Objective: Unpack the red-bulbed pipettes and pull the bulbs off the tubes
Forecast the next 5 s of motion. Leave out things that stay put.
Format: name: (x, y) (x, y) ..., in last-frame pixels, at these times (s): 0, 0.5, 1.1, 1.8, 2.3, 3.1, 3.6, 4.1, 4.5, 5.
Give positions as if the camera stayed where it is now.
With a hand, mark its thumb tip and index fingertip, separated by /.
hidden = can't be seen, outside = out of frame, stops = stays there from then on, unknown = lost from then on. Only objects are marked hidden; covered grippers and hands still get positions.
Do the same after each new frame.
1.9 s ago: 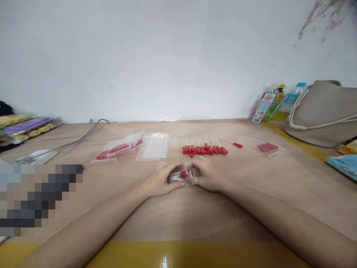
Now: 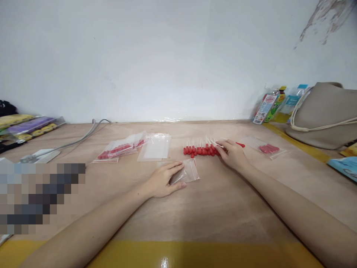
clear zip bag: (185, 173) (185, 173) (186, 174) (186, 174) (184, 174) (178, 178) (156, 155) (150, 155) stops
clear zip bag: (266, 148) (266, 148) (266, 148) (266, 148) (266, 148) (266, 148) (255, 143) (182, 166) (171, 205) (173, 203)
red-bulbed pipette: (240, 144) (238, 144) (237, 144) (230, 153) stops
small bunch of red-bulbed pipettes: (269, 149) (269, 149) (269, 149) (269, 149) (269, 149) (269, 149) (230, 152) (193, 155) (181, 189) (183, 192)
right hand: (218, 146)/(214, 144) (223, 143)/(222, 144) (238, 144)/(238, 142) (229, 150)/(231, 155) (193, 171)/(190, 168) (236, 140)/(238, 137) (264, 148)/(263, 146) (207, 157)/(199, 157) (188, 193)/(187, 185) (189, 178)/(190, 180)

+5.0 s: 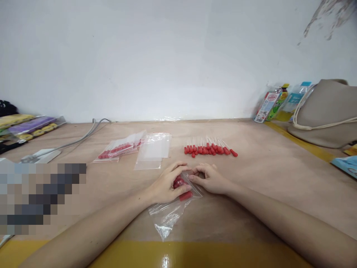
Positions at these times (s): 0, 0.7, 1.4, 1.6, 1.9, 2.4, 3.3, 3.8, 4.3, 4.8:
clear zip bag: (174, 203) (173, 201) (172, 200) (172, 201) (172, 201) (173, 199) (182, 185) (186, 178) stops
red-bulbed pipette: hidden hidden hidden hidden hidden hidden hidden hidden (191, 170) (207, 154)
small bunch of red-bulbed pipettes: (184, 191) (182, 191) (182, 191) (182, 191) (182, 191) (181, 190) (185, 181) (188, 178) stops
left hand: (190, 187)/(194, 169) (187, 178)/(193, 179) (184, 178)/(189, 181) (184, 178)/(189, 181) (183, 178)/(190, 180) (186, 179)/(188, 181) (184, 189)/(187, 170) (187, 184)/(189, 167) (186, 183)/(188, 166) (185, 181)/(185, 166)
right hand: (189, 177)/(191, 179) (188, 183)/(196, 185) (196, 182)/(194, 186) (195, 181)/(196, 185) (195, 183)/(195, 187) (194, 179)/(196, 184) (200, 178)/(197, 176) (193, 173)/(192, 169) (189, 173)/(189, 170) (204, 159)/(206, 157)

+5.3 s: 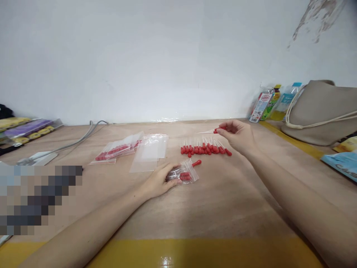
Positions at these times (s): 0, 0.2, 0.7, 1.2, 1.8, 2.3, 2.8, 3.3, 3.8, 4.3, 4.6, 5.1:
clear zip bag: (182, 175) (182, 175) (182, 175) (182, 175) (181, 179) (180, 181) (182, 179) (183, 178) (183, 178) (182, 178) (182, 178) (182, 183)
red-bulbed pipette: (216, 131) (209, 136) (200, 147) (199, 147) hidden hidden hidden hidden hidden hidden hidden hidden
small bunch of red-bulbed pipettes: (185, 176) (185, 177) (185, 176) (185, 177) (186, 178) (188, 178) (196, 166) (208, 155) (201, 132) (186, 148) (180, 150) (180, 150)
left hand: (181, 181)/(181, 166) (181, 181)/(181, 167) (181, 181)/(182, 167) (181, 182)/(182, 167) (181, 186)/(183, 168) (181, 185)/(184, 169) (181, 184)/(183, 168) (181, 184)/(183, 169) (181, 184)/(183, 169) (181, 185)/(183, 169) (181, 185)/(184, 170) (182, 190)/(185, 168)
right hand: (218, 130)/(219, 128) (211, 139)/(205, 139) (203, 148)/(196, 144) (199, 163)/(197, 161) (190, 172)/(187, 173) (189, 190)/(188, 183) (194, 173)/(193, 167) (210, 156)/(208, 152) (203, 133)/(197, 128) (188, 145)/(188, 144) (192, 149)/(195, 147) (195, 177)/(189, 169)

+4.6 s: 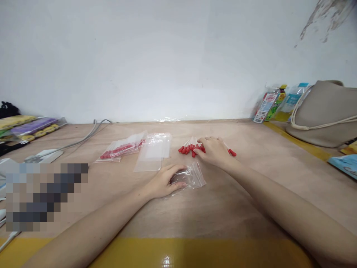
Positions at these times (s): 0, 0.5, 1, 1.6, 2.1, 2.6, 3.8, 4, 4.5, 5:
clear zip bag: (188, 178) (189, 183) (185, 189) (154, 154) (149, 156) stops
clear zip bag: (126, 146) (126, 146) (126, 146) (126, 146) (130, 143) hidden (206, 187) (207, 188) (212, 197) (209, 198)
left hand: (186, 185)/(188, 169) (186, 190)/(189, 168) (184, 178)/(181, 169) (151, 148)/(149, 147) (129, 151)/(127, 143) unknown
right hand: (196, 148)/(199, 147) (199, 177)/(194, 169) (204, 184)/(197, 180) (206, 173)/(201, 173) (206, 173)/(201, 173) (207, 169)/(202, 166) (193, 169)/(185, 170) (192, 169)/(186, 173) (192, 173)/(191, 175) (192, 172)/(188, 176)

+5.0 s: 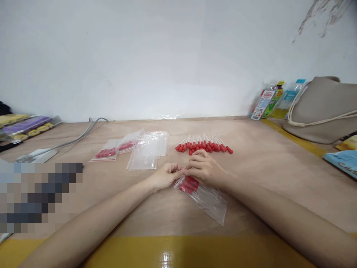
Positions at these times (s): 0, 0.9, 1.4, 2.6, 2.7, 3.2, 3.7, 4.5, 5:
clear zip bag: (203, 197) (201, 183) (197, 177) (194, 172) (194, 172) (191, 168) (191, 169) (193, 171) (192, 173)
small bunch of red-bulbed pipettes: (191, 182) (191, 171) (191, 171) (184, 168) (184, 169) (154, 138) (171, 144) (174, 146) (174, 146)
small bunch of red-bulbed pipettes: (187, 188) (189, 177) (188, 180) (192, 168) (192, 168) (190, 165) (190, 166) (190, 167) (188, 170)
left hand: (192, 172)/(185, 177) (182, 167)/(181, 166) (180, 171)/(188, 169) (186, 175)/(189, 166) (188, 175)/(189, 167) (154, 141)/(154, 137) (172, 148)/(173, 144) (187, 171)/(188, 165) (186, 175)/(187, 172)
right hand: (188, 170)/(184, 174) (194, 164)/(187, 166) (203, 191)/(198, 168) (204, 171)/(200, 166) (204, 171)/(200, 166) (205, 171)/(201, 166) (204, 171)/(201, 166) stops

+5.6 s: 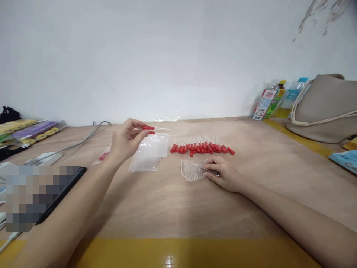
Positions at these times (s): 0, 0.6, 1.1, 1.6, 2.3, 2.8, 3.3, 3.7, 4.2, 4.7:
clear zip bag: (193, 171) (193, 172) (192, 172) (192, 174) (149, 163) (146, 164) stops
clear zip bag: (103, 155) (103, 155) (103, 155) (103, 155) (103, 155) (103, 155) (115, 147) (142, 130) (210, 181) (202, 175)
small bunch of red-bulbed pipettes: (151, 130) (168, 145) (169, 149) stops
left hand: (152, 133)/(149, 128) (172, 148)/(172, 148) (175, 158)/(175, 156) (184, 177)/(186, 164) (148, 150)/(144, 154) (140, 148)/(144, 142) (123, 151)/(117, 156) (130, 138)/(134, 131) (195, 184)/(199, 174) (191, 174)/(188, 169)
right hand: (206, 174)/(201, 170) (206, 174)/(200, 169) (206, 176)/(200, 168) (205, 183)/(199, 165) (206, 178)/(201, 166) (206, 178)/(202, 167) (206, 178)/(201, 168) (209, 167)/(205, 159) (213, 173)/(212, 157) (212, 168)/(210, 155)

